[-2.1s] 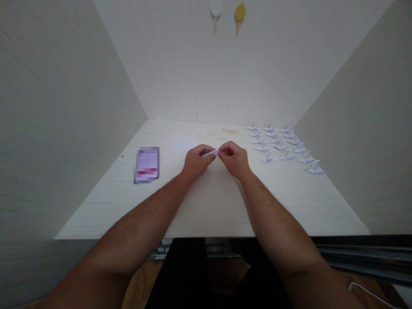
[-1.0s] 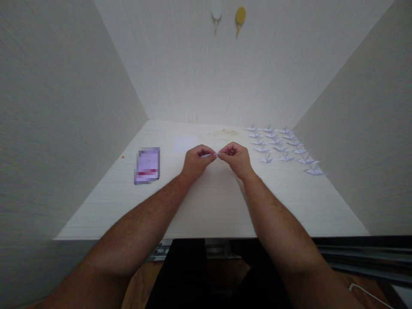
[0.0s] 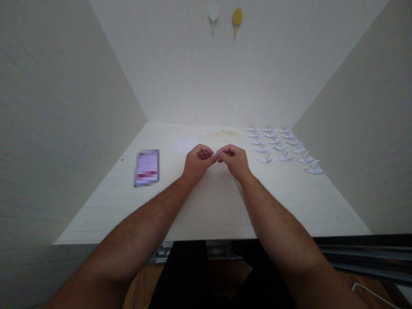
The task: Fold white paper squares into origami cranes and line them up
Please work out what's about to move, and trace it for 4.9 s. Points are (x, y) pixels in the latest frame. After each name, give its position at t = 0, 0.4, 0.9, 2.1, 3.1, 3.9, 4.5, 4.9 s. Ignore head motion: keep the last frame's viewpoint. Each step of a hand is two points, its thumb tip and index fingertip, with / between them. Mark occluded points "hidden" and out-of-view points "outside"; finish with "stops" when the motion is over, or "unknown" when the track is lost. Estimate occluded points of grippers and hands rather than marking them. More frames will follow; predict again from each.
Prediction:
left hand: (220, 156)/(212, 154) (220, 155)/(213, 156) (220, 157)/(215, 157) (219, 156)/(213, 156) (219, 157)/(212, 153) (223, 158)/(216, 162) stops

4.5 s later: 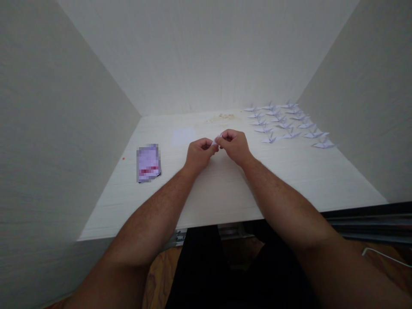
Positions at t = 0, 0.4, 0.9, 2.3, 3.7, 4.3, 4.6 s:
left hand: (219, 145)/(216, 150) (218, 147)/(216, 150) (218, 145)/(214, 148) (213, 143)/(210, 149) (212, 142)/(207, 137) (214, 145)/(209, 142) (214, 145)/(209, 142)

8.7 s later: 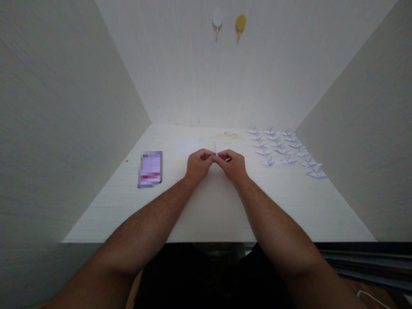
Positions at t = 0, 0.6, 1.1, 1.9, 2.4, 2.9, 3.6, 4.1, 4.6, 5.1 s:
partly folded white paper crane: (216, 153) (217, 159) (217, 160) (217, 164) (217, 163) (216, 163) (214, 162) (211, 158) (215, 154) (218, 154)
right hand: (214, 157)/(216, 157) (218, 158)/(220, 159) (218, 161)/(221, 159) (221, 162)/(220, 161) (221, 162)/(220, 162) (216, 160)/(219, 159) (217, 160)/(218, 158) (216, 160)/(217, 155) (218, 154)/(220, 159) (220, 152)/(223, 155)

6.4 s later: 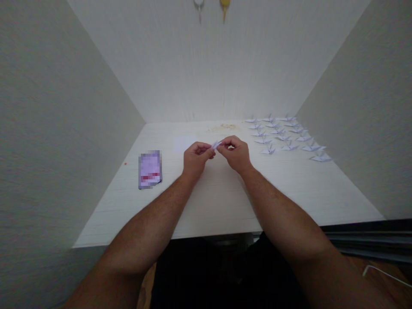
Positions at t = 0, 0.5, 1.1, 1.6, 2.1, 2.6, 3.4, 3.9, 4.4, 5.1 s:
partly folded white paper crane: (216, 145) (217, 146) (215, 147) (216, 147) (215, 149) (214, 153) (214, 155) (213, 156) (213, 154) (213, 149)
left hand: (215, 149)/(210, 148) (215, 149)/(211, 148) (214, 147)/(210, 149) (214, 148)/(210, 149) (216, 150)/(216, 149) (217, 155)/(215, 152) (218, 156)/(213, 155) (216, 156)/(212, 156) (217, 153)/(212, 154) (218, 153)/(213, 150)
right hand: (219, 146)/(221, 146) (221, 147)/(223, 146) (218, 146)/(220, 146) (222, 146)/(221, 148) (218, 149)/(218, 152) (220, 149)/(218, 152) (219, 153)/(218, 156) (218, 153)/(216, 156) (218, 151)/(216, 156) (217, 150)/(217, 152)

